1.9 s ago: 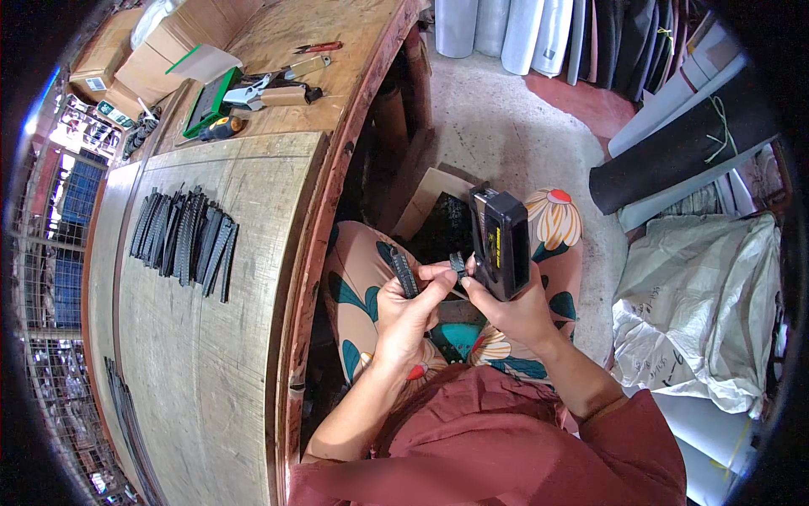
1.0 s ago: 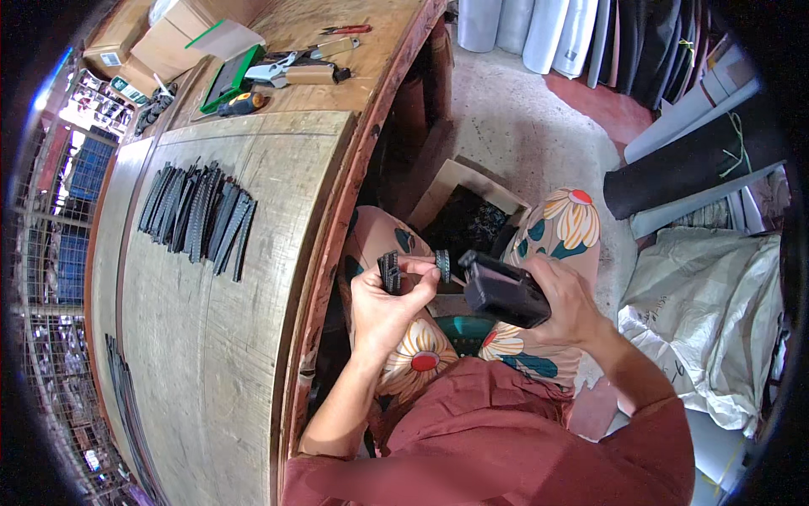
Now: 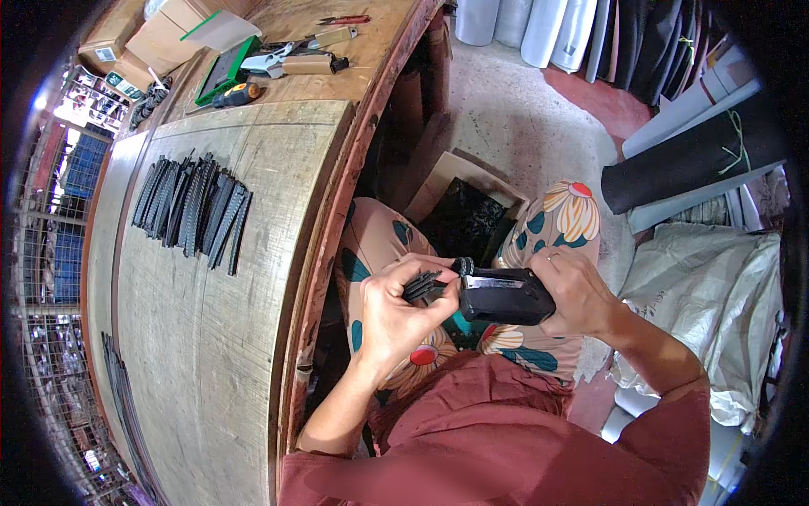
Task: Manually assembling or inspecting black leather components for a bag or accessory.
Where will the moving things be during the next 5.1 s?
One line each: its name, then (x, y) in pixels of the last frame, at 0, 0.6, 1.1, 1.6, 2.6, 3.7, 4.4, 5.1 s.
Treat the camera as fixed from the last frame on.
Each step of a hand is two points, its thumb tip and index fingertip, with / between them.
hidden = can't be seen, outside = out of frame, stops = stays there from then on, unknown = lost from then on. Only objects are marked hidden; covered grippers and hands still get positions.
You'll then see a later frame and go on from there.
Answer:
black plier stapler: (506, 296) (505, 286) (500, 283) (495, 274) (541, 243) (540, 208) (509, 260) (529, 251)
small bunch of black stitched leather strips: (422, 287) hidden hidden (423, 232) (456, 262) (443, 317) (393, 251) (417, 256)
black stitched leather loop strip: (463, 267) (468, 248) (477, 226) (462, 221) hidden hidden hidden hidden
black stitched leather loop strip: hidden hidden hidden hidden hidden (490, 282) (465, 268) (475, 254)
left hand: (450, 286)/(447, 277) (425, 267)/(435, 274) (471, 301)/(489, 303) (447, 221)/(463, 207) (467, 262)/(477, 243) (476, 325)/(473, 315) (445, 252)/(442, 247) (463, 260)/(464, 261)
right hand: (542, 305)/(541, 274) (486, 331)/(492, 321) (468, 334)/(468, 322) (476, 319)/(476, 313) (509, 276)/(508, 265) (505, 249)/(507, 237) (493, 285)/(498, 258) (487, 282)/(492, 260)

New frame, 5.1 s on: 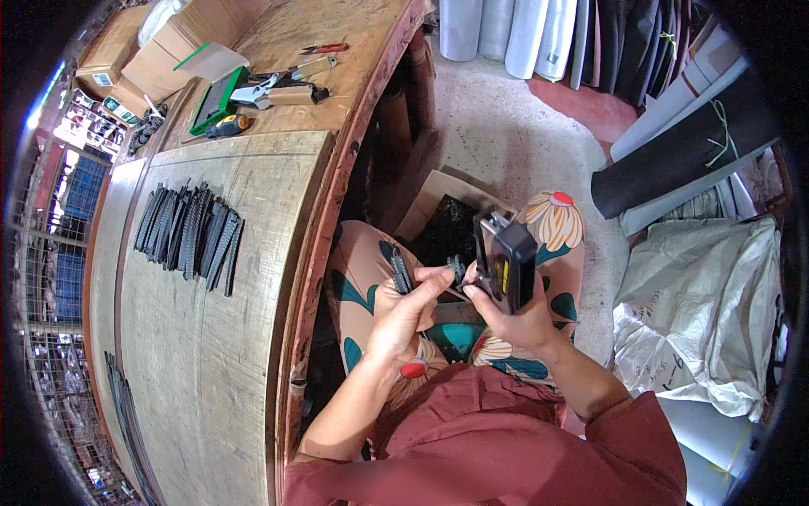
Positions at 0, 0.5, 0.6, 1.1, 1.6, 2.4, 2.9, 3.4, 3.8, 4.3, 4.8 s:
black plier stapler: (508, 262) (503, 255) (504, 255) (489, 300) (489, 311) (490, 311) (478, 302) (478, 280) (500, 290) (521, 242) (518, 224)
small bunch of black stitched leather strips: (401, 273) (410, 283) (409, 286) (382, 285) (405, 304) (369, 286) (383, 266) (397, 246) (400, 230) (436, 279) (411, 299)
black stitched leather loop strip: (456, 268) (460, 269) (460, 269) (432, 276) (445, 284) (450, 283) (443, 252) (443, 231) (447, 226) hidden hidden
black stitched leather loop strip: hidden hidden hidden hidden hidden hidden hidden hidden hidden (454, 299) (473, 294)
left hand: (444, 275)/(446, 276) (454, 279)/(451, 276) (454, 280)/(451, 276) (426, 286)/(423, 283) (433, 304)/(431, 296) (402, 269)/(414, 281) (455, 290)/(469, 297) (420, 232)/(435, 215) (430, 223)/(422, 209) (455, 286)/(467, 279) (441, 296)/(444, 300)
right hand: (469, 294)/(472, 273) (469, 287)/(476, 269) (469, 288)/(475, 268) (512, 324)/(508, 280) (528, 325)/(516, 284) (490, 345)/(497, 312) (440, 347)/(442, 331) (460, 324)/(457, 315) (483, 326)/(480, 318) (490, 275)/(488, 268) (485, 262)/(487, 253)

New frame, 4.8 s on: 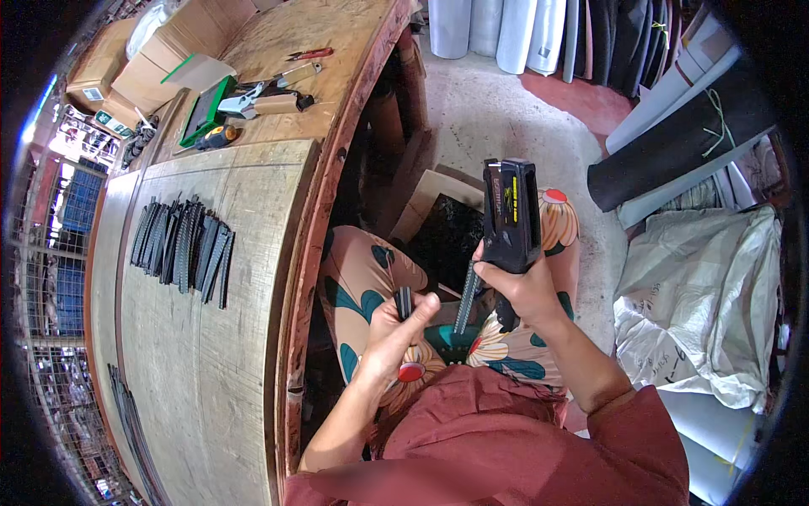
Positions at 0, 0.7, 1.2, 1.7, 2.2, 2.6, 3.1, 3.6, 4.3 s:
black plier stapler: (511, 225) (495, 222) (519, 298) (494, 264) (491, 255) (490, 257) (485, 308) stops
small bunch of black stitched leather strips: (404, 304) (435, 345) (375, 277) (391, 284) (399, 297) (404, 298) (379, 307) (402, 314) (348, 303)
black stitched leather loop strip: (466, 297) (471, 298) (442, 292) (448, 277) (452, 277) (452, 276) (426, 289) (439, 289) (443, 280)
left hand: (434, 300)/(439, 304) (463, 336)/(462, 326) (418, 280)/(419, 279) (433, 284)/(439, 283) (445, 287)/(440, 284) (446, 287)/(443, 284) (417, 300)/(415, 296) (428, 307)/(425, 298) (388, 280)/(397, 280)
right hand: (478, 265)/(480, 255) (469, 262)/(471, 255) (467, 319)/(467, 280) (461, 305)/(464, 282) (462, 295)/(467, 272) (463, 294)/(469, 273) (519, 324)/(515, 284) (521, 323)/(517, 287) (505, 331)/(509, 301)

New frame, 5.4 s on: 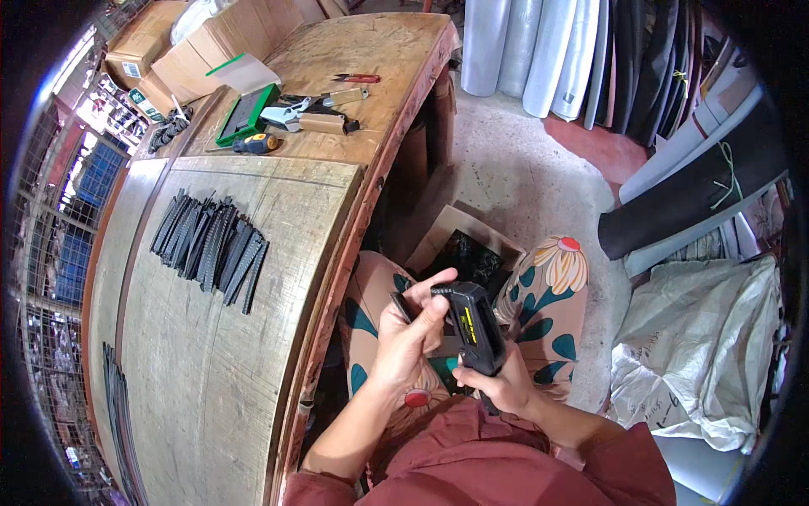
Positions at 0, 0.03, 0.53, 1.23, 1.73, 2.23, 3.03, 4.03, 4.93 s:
black plier stapler: (477, 330) (476, 330) (491, 335) (514, 332) (525, 279) (478, 332) (472, 333) (487, 313) (455, 299)
small bunch of black stitched leather strips: (403, 307) (403, 304) (408, 287) (433, 290) (459, 351) (421, 354) (413, 354) (259, 289) (259, 289)
left hand: (428, 296)/(443, 273) (430, 293)/(445, 271) (434, 277)/(455, 260) (446, 286)/(448, 274) (475, 337)/(487, 339) (424, 343)/(440, 347) (415, 340)/(429, 335) (297, 284)/(268, 256) (430, 278)/(463, 289)
right hand: (456, 375)/(463, 365) (456, 374)/(463, 365) (475, 375)/(476, 368) (491, 365)/(491, 359) (491, 315)/(494, 302) (496, 361)/(507, 341) (504, 360)/(509, 338) (482, 349)/(495, 336) (459, 350)/(472, 342)

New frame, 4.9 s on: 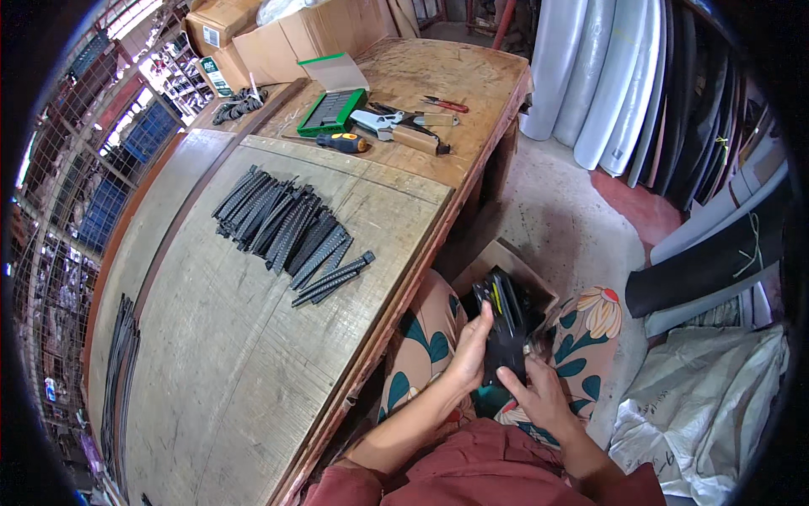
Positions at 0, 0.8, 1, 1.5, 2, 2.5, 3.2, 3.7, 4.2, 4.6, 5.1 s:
black plier stapler: (503, 326) (486, 311) (499, 307) (498, 310) (502, 318) (509, 316) (492, 77) (457, 76) (466, 81) stops
grey plier stapler with brown taped handle: (397, 130) (397, 130) (397, 130) (397, 130) (397, 130) (397, 130) (397, 130) (397, 130) (381, 126) (392, 124) (524, 256)
left hand: (484, 303)/(511, 319) (480, 282)/(491, 294) (492, 280)/(505, 297) (481, 280)/(505, 302) (493, 293)/(509, 311) (483, 283)/(520, 295) (513, 282)/(517, 280) (508, 283)/(515, 282) (509, 282)/(517, 280) (514, 286)/(520, 285) (481, 271)/(524, 271)
right hand: (501, 374)/(510, 369) (518, 413)/(511, 419) (522, 425)/(515, 428) (519, 417)/(511, 424) (514, 381)/(506, 389) (520, 324)/(518, 327) (494, 93)/(507, 76) (466, 89)/(470, 70) (406, 133)/(415, 113) (405, 140)/(413, 115) (531, 291)/(546, 269)

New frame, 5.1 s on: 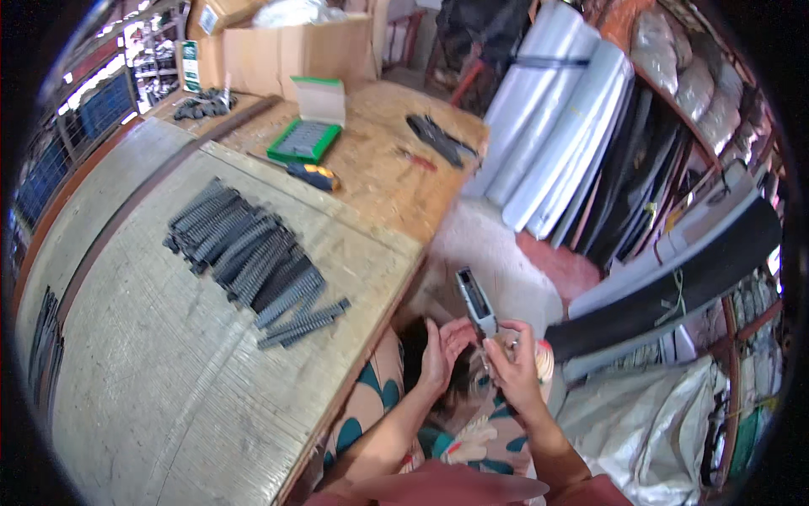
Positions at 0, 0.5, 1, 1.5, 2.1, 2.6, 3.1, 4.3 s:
grey plier stapler with brown taped handle: (480, 311) (440, 372) (442, 371) (435, 363) (439, 363) (457, 381) (467, 383) (459, 409)
left hand: (430, 321)/(469, 323) (427, 346)/(442, 361) (436, 347)/(446, 362) (426, 337)/(439, 352) (430, 337)/(441, 353) (453, 354)/(462, 369) (445, 347)/(468, 368) (274, 332)/(273, 320)
right hand: (485, 342)/(498, 323) (459, 419)/(455, 426) (459, 429)/(452, 435) (470, 472)/(463, 472) (470, 477)/(471, 469) (469, 472)/(471, 466) (463, 441)/(478, 416) (463, 402)/(431, 394)

